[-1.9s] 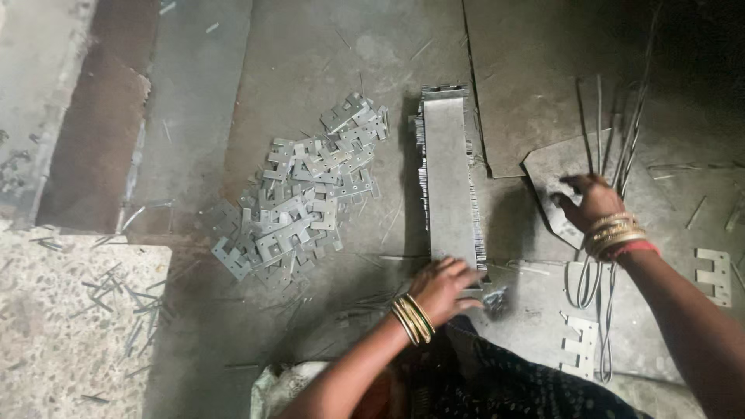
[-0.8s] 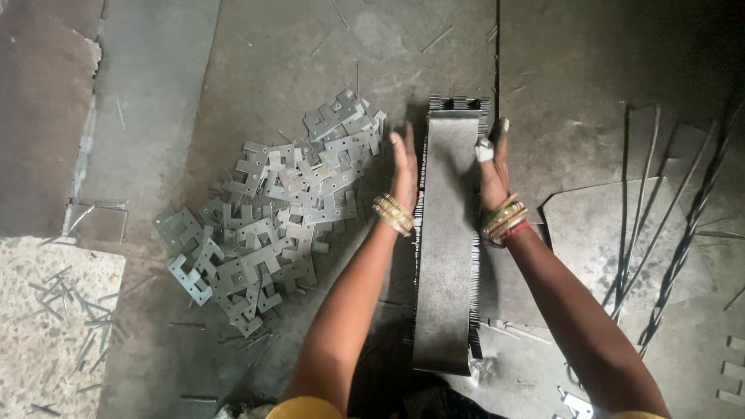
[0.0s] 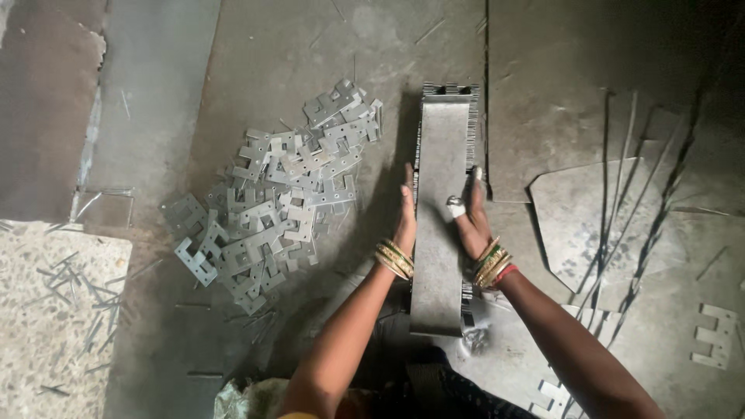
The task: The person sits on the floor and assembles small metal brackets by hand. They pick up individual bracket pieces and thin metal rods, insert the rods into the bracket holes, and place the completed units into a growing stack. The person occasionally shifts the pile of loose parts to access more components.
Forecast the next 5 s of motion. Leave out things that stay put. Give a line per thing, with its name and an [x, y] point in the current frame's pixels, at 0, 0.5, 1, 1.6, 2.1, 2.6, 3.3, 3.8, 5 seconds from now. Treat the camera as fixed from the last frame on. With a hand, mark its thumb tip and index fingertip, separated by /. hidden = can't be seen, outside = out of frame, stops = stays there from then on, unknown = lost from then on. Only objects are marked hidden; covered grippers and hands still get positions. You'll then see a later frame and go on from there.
small stack of E-shaped metal plates: hidden hidden hidden hidden hidden hidden [198, 340] [221, 332] [217, 326]
pile of loose E-shaped metal plates: [275, 196] [275, 196] [275, 196] [275, 196] [274, 196] [235, 212] [201, 228] stops
left hand: [406, 190]/[410, 166] [292, 275]/[292, 250] [152, 308]/[170, 293] [153, 296]/[172, 282] [161, 289]/[193, 274] [166, 294]/[188, 279] [160, 313]/[213, 303] [185, 303]/[233, 295] [191, 301]/[212, 282]
right hand: [452, 203]/[478, 174] [499, 196]/[511, 162] [319, 224]/[309, 191] [303, 123]/[297, 113] [323, 66]/[314, 56] [305, 188]/[291, 172] [323, 304]/[316, 268] [229, 328]/[225, 315] [294, 309]/[285, 284]

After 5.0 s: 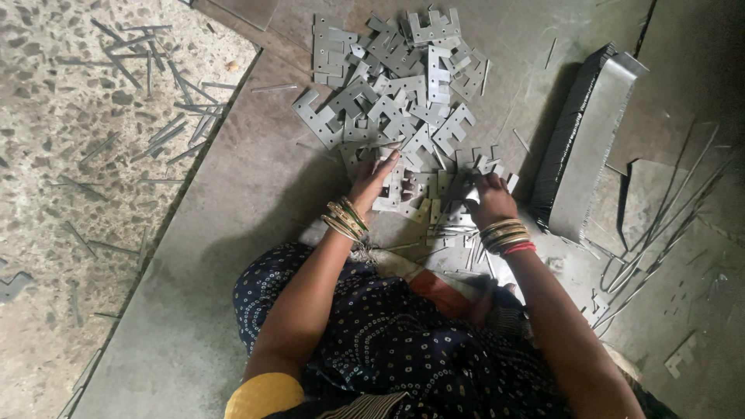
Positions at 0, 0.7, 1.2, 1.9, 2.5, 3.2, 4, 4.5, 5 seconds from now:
left hand: [398, 153]/[386, 146] [404, 175]/[403, 167] [402, 165]/[412, 169] [394, 159]/[406, 159] [394, 157]/[419, 172] [390, 157]/[396, 151] [392, 157]/[398, 153] [392, 162]/[407, 167] [393, 156]/[403, 160]
right hand: [467, 202]/[473, 178] [471, 195]/[477, 179] [493, 184]/[493, 160] [455, 203]/[458, 173] [438, 200]/[434, 164] [453, 231]/[472, 230] [472, 199]/[470, 177] [473, 204]/[477, 183] [476, 188]/[479, 173]

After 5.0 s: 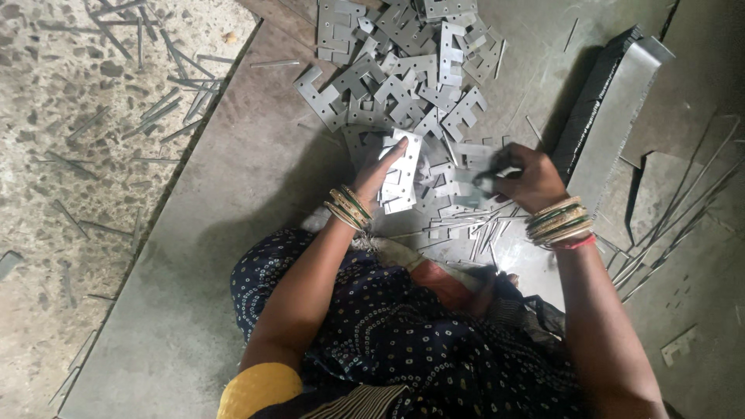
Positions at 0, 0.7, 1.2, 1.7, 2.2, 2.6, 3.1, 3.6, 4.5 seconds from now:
small stack of E-shaped metal plates: [400, 172] [400, 172] [394, 181] [396, 176] [387, 159] [393, 167] [390, 172] stops
left hand: [402, 143]/[411, 149] [406, 147]/[412, 149] [402, 144]/[408, 138] [400, 140]/[405, 136] [380, 123]/[394, 123] [396, 141]/[405, 140] [389, 140]/[405, 142] [389, 138]/[397, 133] [386, 138]/[395, 139]
right hand: [487, 182]/[490, 167] [485, 171]/[482, 151] [447, 192]/[464, 177] [418, 197]/[429, 172] [459, 176]/[456, 161] [482, 132]/[468, 100] [494, 147]/[501, 141] [463, 132]/[475, 116] [471, 149]/[485, 141]

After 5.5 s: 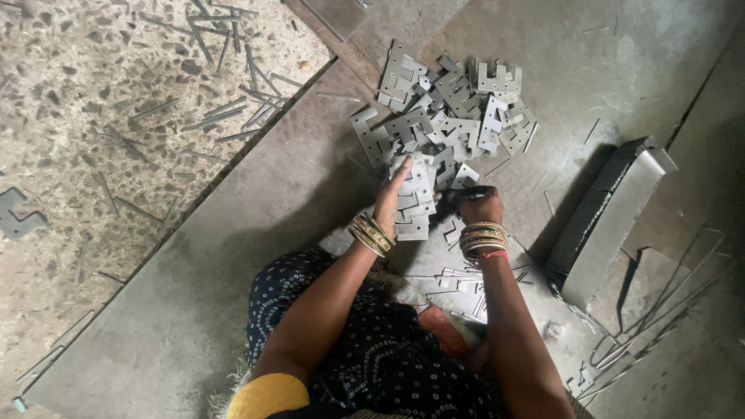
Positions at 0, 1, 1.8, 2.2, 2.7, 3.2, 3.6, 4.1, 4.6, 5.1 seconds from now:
small stack of E-shaped metal plates: [414, 198] [418, 196] [416, 197] [407, 193] [410, 194] [395, 188] [409, 197] [403, 188] [411, 200] [410, 197]
left hand: [408, 162]/[428, 169] [423, 172]/[421, 161] [401, 159]/[421, 162] [417, 168]/[417, 162] [402, 163]/[413, 163] [384, 149]/[400, 153] [410, 165]/[421, 164] [408, 161]/[410, 158] [415, 168]/[424, 168] [415, 166]/[421, 160]
right hand: [456, 194]/[471, 194] [492, 217]/[489, 196] [464, 214]/[480, 192] [466, 230]/[478, 217] [454, 187]/[467, 166] [436, 208]/[444, 185] [471, 210]/[476, 190] [429, 225]/[433, 210] [449, 221]/[467, 201] [473, 227]/[475, 213]

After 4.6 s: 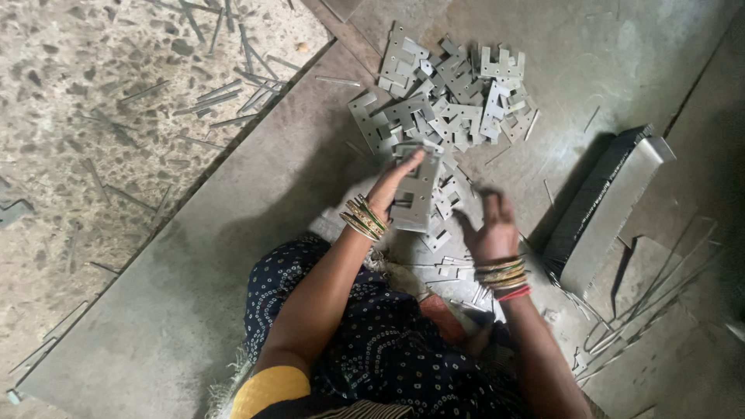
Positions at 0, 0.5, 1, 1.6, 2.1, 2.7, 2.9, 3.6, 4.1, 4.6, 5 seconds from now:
small stack of E-shaped metal plates: [414, 189] [414, 186] [416, 185] [414, 184] [412, 188] [418, 189] [429, 194] [660, 231] [668, 261] [671, 253] [669, 259]
E-shaped metal plate: hidden hidden hidden hidden hidden [474, 218] [480, 193] hidden hidden hidden hidden
left hand: [419, 155]/[428, 155] [419, 153]/[424, 147] [419, 159]/[421, 151] [407, 150]/[414, 143] [412, 163]/[423, 156] [404, 154]/[409, 151] [413, 171]/[411, 165] [576, 215]/[574, 189] [570, 242]/[589, 228] [573, 226]/[577, 200] [612, 173]/[589, 169]
right hand: [454, 211]/[473, 190] [477, 216]/[480, 201] [440, 215]/[456, 195] [471, 194]/[496, 176] [450, 224]/[455, 207] [467, 224]/[476, 216] [491, 201]/[499, 193] [606, 215]/[621, 194] [579, 250]/[629, 220] [580, 240]/[623, 218] [571, 235]/[629, 216]

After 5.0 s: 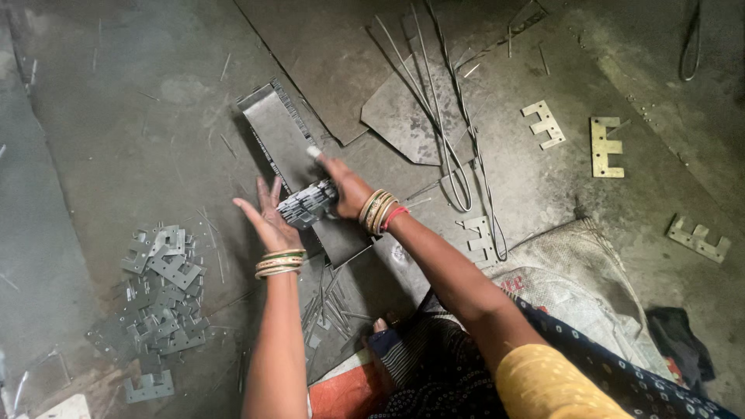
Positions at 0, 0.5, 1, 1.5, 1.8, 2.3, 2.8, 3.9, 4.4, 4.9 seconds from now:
small stack of E-shaped metal plates: [309, 204] [305, 190] [307, 190] [301, 192] [289, 201] [272, 163] [236, 122] [189, 158] stops
pile of loose E-shaped metal plates: [161, 296] [161, 296] [161, 296] [161, 296] [161, 296] [161, 296] [161, 296] [105, 321] [113, 333] [109, 340]
left hand: [233, 203]/[261, 177] [231, 196]/[260, 168] [249, 187]/[279, 162] [272, 185]/[283, 175] [270, 196]/[265, 188] [377, 282]/[357, 259] [372, 302]/[350, 266] outside [164, 411]/[157, 399] [172, 418]/[173, 409]
right hand: [326, 213]/[315, 151] [317, 204]/[311, 145] [330, 200]/[325, 145] [319, 207]/[310, 153] [318, 214]/[296, 173] [313, 171]/[284, 130] [275, 134]/[250, 96] [121, 344]/[95, 324] [151, 359]/[124, 364] [137, 379]/[127, 390]

